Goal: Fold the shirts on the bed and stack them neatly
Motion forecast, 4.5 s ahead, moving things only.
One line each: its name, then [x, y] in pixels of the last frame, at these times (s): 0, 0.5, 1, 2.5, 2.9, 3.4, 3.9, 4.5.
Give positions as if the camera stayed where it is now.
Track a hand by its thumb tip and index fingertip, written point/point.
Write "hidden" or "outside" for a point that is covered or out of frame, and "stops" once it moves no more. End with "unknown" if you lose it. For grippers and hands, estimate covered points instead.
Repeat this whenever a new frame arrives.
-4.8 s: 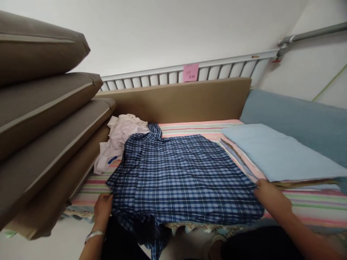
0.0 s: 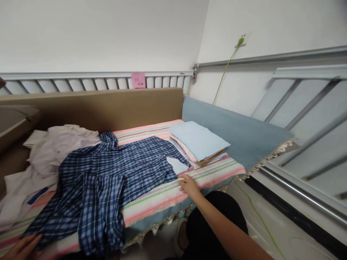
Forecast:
blue plaid shirt: [111, 179] [119, 178] [131, 176] [122, 180] [117, 181] [115, 178] [124, 179] [125, 177]
right hand: [179, 182]/[178, 178] [183, 176]/[183, 176] [181, 175]/[181, 174] [119, 230]/[121, 231] [163, 149]/[158, 155] [164, 167]/[163, 160] unknown

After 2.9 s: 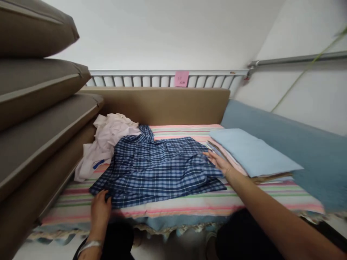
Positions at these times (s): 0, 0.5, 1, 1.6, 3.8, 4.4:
blue plaid shirt: [158, 170] [155, 168] [159, 170] [165, 169] stops
right hand: [208, 151]/[200, 157] [205, 170]/[203, 163] unknown

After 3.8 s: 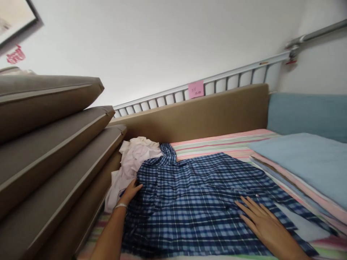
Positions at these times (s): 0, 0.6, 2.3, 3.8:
blue plaid shirt: [198, 202] [195, 200] [190, 193] [200, 199]
right hand: [240, 220]/[233, 204] [241, 218]/[234, 203] [221, 184]/[218, 177] [222, 153]/[222, 153]

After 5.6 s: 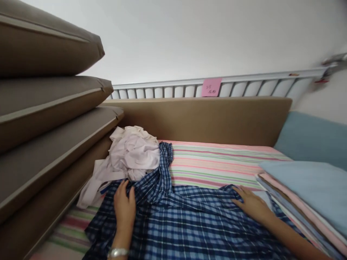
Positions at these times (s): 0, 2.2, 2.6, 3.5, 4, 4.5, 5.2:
blue plaid shirt: [190, 224] [172, 224] [174, 222] [174, 210] [174, 211] [180, 222] [181, 224]
left hand: [133, 188]/[130, 181] [128, 176]/[131, 173] [132, 174]/[131, 167] unknown
right hand: [230, 192]/[228, 184] [214, 188]/[209, 189] [201, 212]/[202, 214] [241, 185]/[241, 186] [243, 182]/[242, 181] [240, 190]/[239, 191] [222, 202]/[218, 196]

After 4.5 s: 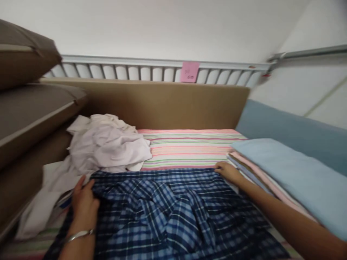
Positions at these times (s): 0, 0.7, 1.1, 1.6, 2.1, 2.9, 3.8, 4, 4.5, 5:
blue plaid shirt: [165, 215] [167, 217] [169, 224] [159, 233] [154, 228] [155, 217] [156, 226] [157, 228] [153, 210] [163, 201]
left hand: [95, 180]/[84, 174] [98, 181]/[90, 172] [109, 177]/[112, 171] [112, 178]/[114, 175] [112, 176]/[115, 175] [114, 175]/[114, 174] [114, 173]/[115, 172] [114, 173]/[115, 173] [146, 176]/[145, 169] [198, 206]/[192, 191]
right hand: [214, 170]/[214, 171] [201, 184]/[196, 178] [200, 180]/[197, 172] [202, 232]/[184, 216] [223, 176]/[223, 182] [230, 179]/[228, 173] [183, 223]/[178, 217] [182, 219]/[180, 225] [178, 229]/[173, 207] [318, 246]/[308, 241]

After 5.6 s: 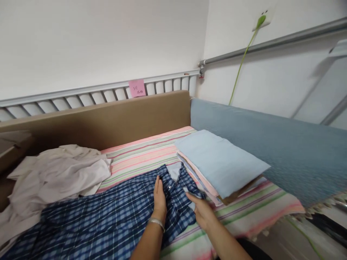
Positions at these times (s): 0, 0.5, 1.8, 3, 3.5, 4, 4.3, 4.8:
blue plaid shirt: [111, 217] [88, 235] [99, 236] [100, 238] [96, 245] [94, 248] stops
left hand: [160, 180]/[159, 176] [125, 198]/[138, 197] [114, 186]/[114, 187] [136, 195]/[136, 194] [141, 223]/[142, 225] [140, 231]/[141, 223] [149, 248]/[145, 220] outside

